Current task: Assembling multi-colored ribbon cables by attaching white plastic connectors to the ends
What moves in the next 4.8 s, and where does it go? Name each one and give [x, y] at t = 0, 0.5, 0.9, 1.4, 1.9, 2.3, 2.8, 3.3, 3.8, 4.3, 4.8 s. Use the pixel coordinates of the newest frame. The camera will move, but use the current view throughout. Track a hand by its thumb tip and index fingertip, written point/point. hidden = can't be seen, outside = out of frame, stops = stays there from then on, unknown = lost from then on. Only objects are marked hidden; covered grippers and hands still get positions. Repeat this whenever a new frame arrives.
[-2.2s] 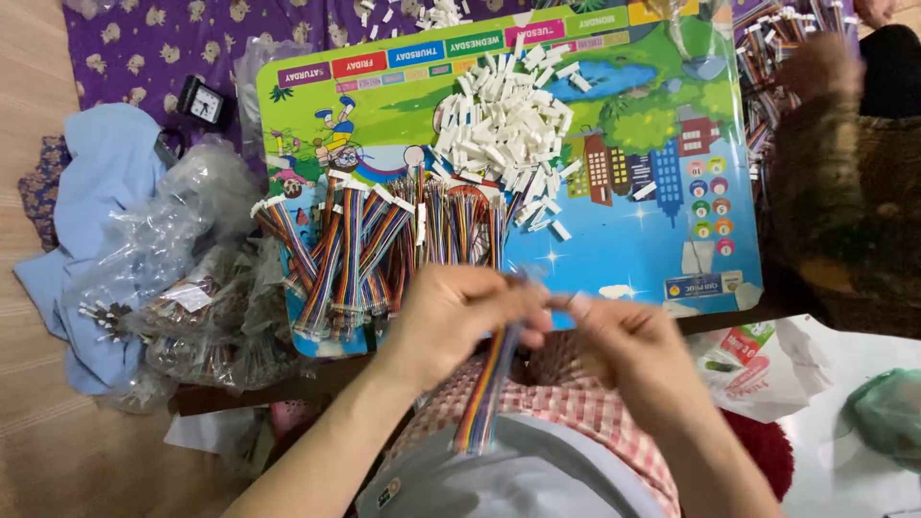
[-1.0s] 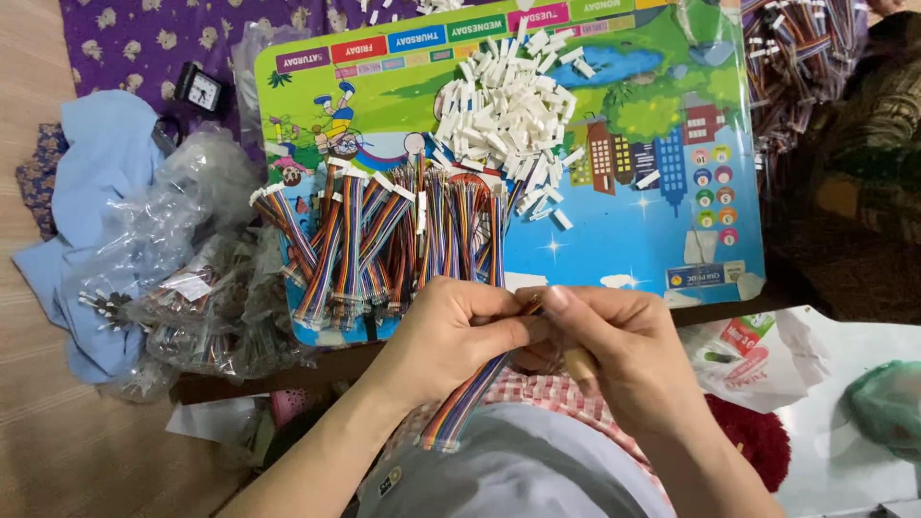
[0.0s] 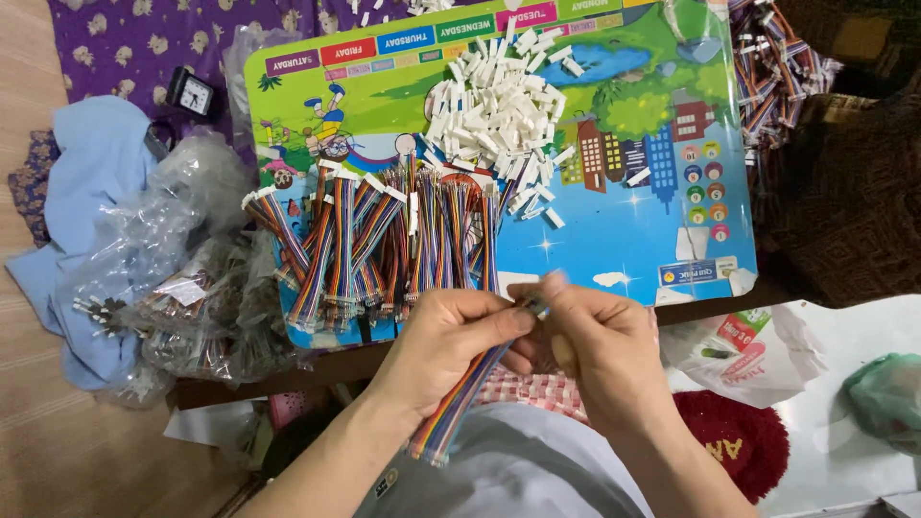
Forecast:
multi-colored ribbon cable: [478, 374] [447, 384] [462, 368] [436, 374] [433, 371] [429, 373] [423, 378] [434, 351] [413, 353] hidden hidden
small white plastic connector: hidden [517, 333] [538, 344] [546, 351] [543, 352] [534, 348] [525, 349] [523, 334] [496, 325] hidden hidden
bunch of ribbon cables with white connectors: [332, 245] [332, 245] [332, 245] [332, 245] [332, 245] [332, 245] [332, 245] [332, 245] [332, 245] [316, 231] [312, 230]
left hand: [533, 323]/[541, 333] [519, 353]/[519, 370] [533, 365]/[535, 379] [520, 367]/[514, 388] [521, 366]/[507, 385] [514, 369]/[500, 383] [514, 364]/[496, 387] [518, 350]/[499, 373] [486, 339]/[471, 353] [365, 230]/[273, 199] [356, 244]/[279, 196]
right hand: [551, 272]/[584, 356] [529, 352]/[517, 331] [543, 360]/[527, 342] [554, 358]/[540, 340] [554, 358]/[538, 337] [543, 355]/[530, 341] [526, 353]/[516, 350] [525, 340]/[521, 337] [502, 332]/[500, 334] [379, 283]/[370, 265] [385, 278]/[379, 261]

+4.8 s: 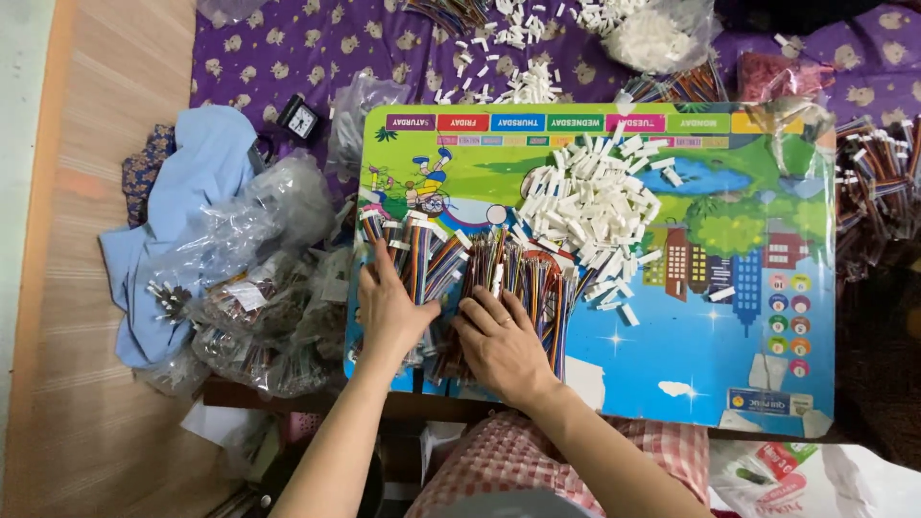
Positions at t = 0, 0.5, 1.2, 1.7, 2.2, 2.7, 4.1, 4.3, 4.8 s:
bunch of ribbon cables with white connectors: [410, 285] [368, 300] [799, 368] outside outside outside hidden hidden hidden
multi-colored ribbon cable: hidden hidden hidden hidden hidden hidden [560, 345] [560, 346] [601, 330]
handful of white plastic connectors: hidden hidden hidden hidden hidden hidden [665, 241] [692, 271] hidden
left hand: [437, 301]/[379, 241] [402, 313]/[379, 279] [630, 428]/[624, 312] [582, 381]/[555, 300] [560, 340]/[483, 268] [540, 333]/[499, 304] [529, 387]/[533, 379] [536, 374]/[540, 361] [601, 405]/[612, 381]
right hand: [458, 339]/[454, 321] [449, 336]/[460, 315] [727, 343]/[698, 340] [902, 242]/outside [666, 291]/[674, 287] [560, 352]/[578, 315] [676, 206]/[671, 199] [724, 222]/[697, 231] [604, 417]/[600, 446]

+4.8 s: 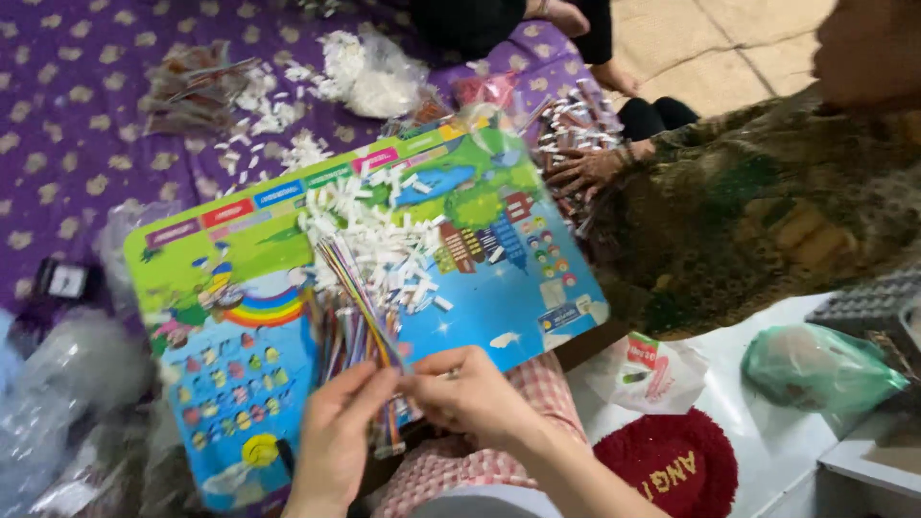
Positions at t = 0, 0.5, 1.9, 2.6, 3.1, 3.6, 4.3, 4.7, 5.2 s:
multi-colored ribbon cable: [367, 317] [353, 377] [387, 456] [384, 477] [370, 445] [385, 454] [378, 446] [379, 438] [375, 436]
small white plastic connector: hidden hidden hidden hidden hidden hidden hidden [436, 364] [430, 343]
left hand: [395, 373]/[406, 352] [368, 365]/[389, 380] [427, 402]/[412, 435] [429, 421]/[432, 433] [405, 391]/[416, 410] [426, 409]/[436, 420] [420, 397]/[430, 401] [420, 395]/[431, 402] [416, 385]/[419, 397]
right hand: [396, 380]/[403, 403] [397, 426]/[413, 449] [423, 361]/[448, 408] [424, 372]/[447, 423] [459, 363]/[425, 356] [444, 346]/[417, 346] [430, 372]/[422, 383] [436, 375]/[410, 366] [419, 350]/[404, 347]

